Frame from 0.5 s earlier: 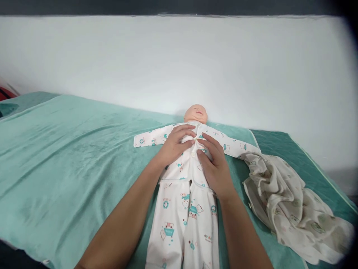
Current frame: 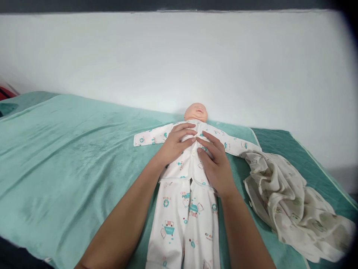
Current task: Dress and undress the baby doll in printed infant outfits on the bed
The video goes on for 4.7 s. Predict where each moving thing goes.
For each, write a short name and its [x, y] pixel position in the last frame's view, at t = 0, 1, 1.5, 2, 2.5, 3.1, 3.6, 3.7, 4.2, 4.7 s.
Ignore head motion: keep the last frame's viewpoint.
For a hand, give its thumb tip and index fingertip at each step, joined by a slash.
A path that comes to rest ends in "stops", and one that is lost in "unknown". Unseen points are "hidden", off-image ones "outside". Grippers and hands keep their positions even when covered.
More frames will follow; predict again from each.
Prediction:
white printed baby shirt: [193, 152] [195, 152] [196, 150] [194, 151] [194, 151] [195, 148] [227, 159] [227, 159] [218, 140] [213, 133]
left hand: [195, 139]/[199, 136] [193, 148]/[195, 150] [196, 155]/[192, 156] [194, 156]/[192, 157] [191, 156]/[191, 159] [195, 158]/[197, 156] [150, 128]/[150, 128] [151, 129]/[150, 128] [177, 131]/[176, 128] [174, 130]/[176, 126]
right hand: [201, 150]/[196, 140] [204, 149]/[203, 146] [203, 150]/[201, 156] [201, 153]/[198, 155] [199, 156]/[197, 158] [195, 155]/[199, 152] unknown

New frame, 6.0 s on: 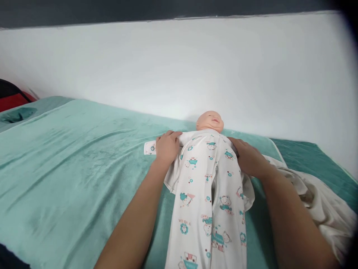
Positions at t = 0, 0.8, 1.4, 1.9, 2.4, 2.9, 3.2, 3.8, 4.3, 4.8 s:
baby doll: [209, 157] [209, 157] [207, 166] [209, 165] [224, 170] [223, 170] [219, 170] [214, 164] stops
white printed baby shirt: [176, 166] [174, 169] [174, 173] [176, 174] [182, 170] [183, 171] [180, 171] [175, 171] [254, 176] [255, 173]
left hand: [175, 139]/[182, 135] [173, 140]/[176, 133] [174, 140]/[175, 136] [173, 142]/[175, 137] [166, 147]/[172, 142] [170, 148]/[171, 145] [175, 150]/[175, 140] [163, 148]/[164, 139] [177, 150]/[182, 141] [246, 153]/[242, 149]
right hand: [231, 155]/[224, 140] [186, 139]/[181, 137] [179, 143]/[179, 140] [181, 147]/[180, 145] [195, 140]/[192, 136] [192, 144]/[189, 138] [190, 146]/[189, 137] [245, 161]/[245, 148] [254, 159]/[250, 148] [259, 158]/[255, 150]

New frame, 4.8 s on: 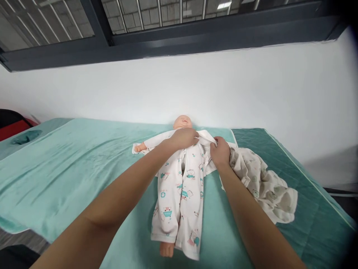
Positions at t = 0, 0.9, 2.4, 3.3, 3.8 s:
baby doll: [182, 153] [177, 150] [171, 149] [164, 153] [164, 153]
white printed baby shirt: [208, 153] [206, 156] [203, 166] [204, 162] [204, 162]
left hand: [198, 140]/[199, 139] [197, 144]/[202, 141] [203, 147]/[204, 142] [163, 146]/[161, 137] [166, 150]/[162, 144]
right hand: [214, 144]/[213, 139] [214, 143]/[213, 140] [210, 150]/[202, 137] [170, 139]/[176, 134] [168, 150]/[177, 149]

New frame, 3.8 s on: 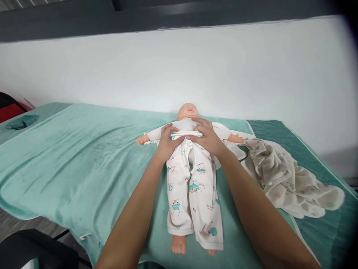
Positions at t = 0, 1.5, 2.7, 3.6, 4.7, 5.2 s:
white printed baby pants: [193, 185] [193, 198] [189, 184] [190, 195] [190, 242] hidden
left hand: [182, 138]/[178, 132] [173, 166]/[174, 164] [179, 171]/[176, 168] [178, 173]/[175, 168] [181, 241]/[174, 215] outside
right hand: [187, 137]/[196, 137] [207, 151]/[214, 162] [205, 158]/[207, 158] [205, 174]/[205, 174] [202, 245]/[205, 222] unknown

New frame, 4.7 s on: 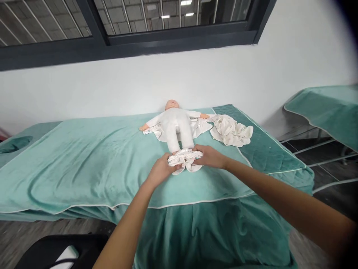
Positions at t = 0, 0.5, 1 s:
white printed baby pants: [185, 159] [190, 185] [190, 118]
left hand: [182, 167]/[175, 160] [171, 171]/[169, 162] [136, 89]/[114, 98]
right hand: [192, 164]/[192, 157] [201, 160]/[208, 152] unknown

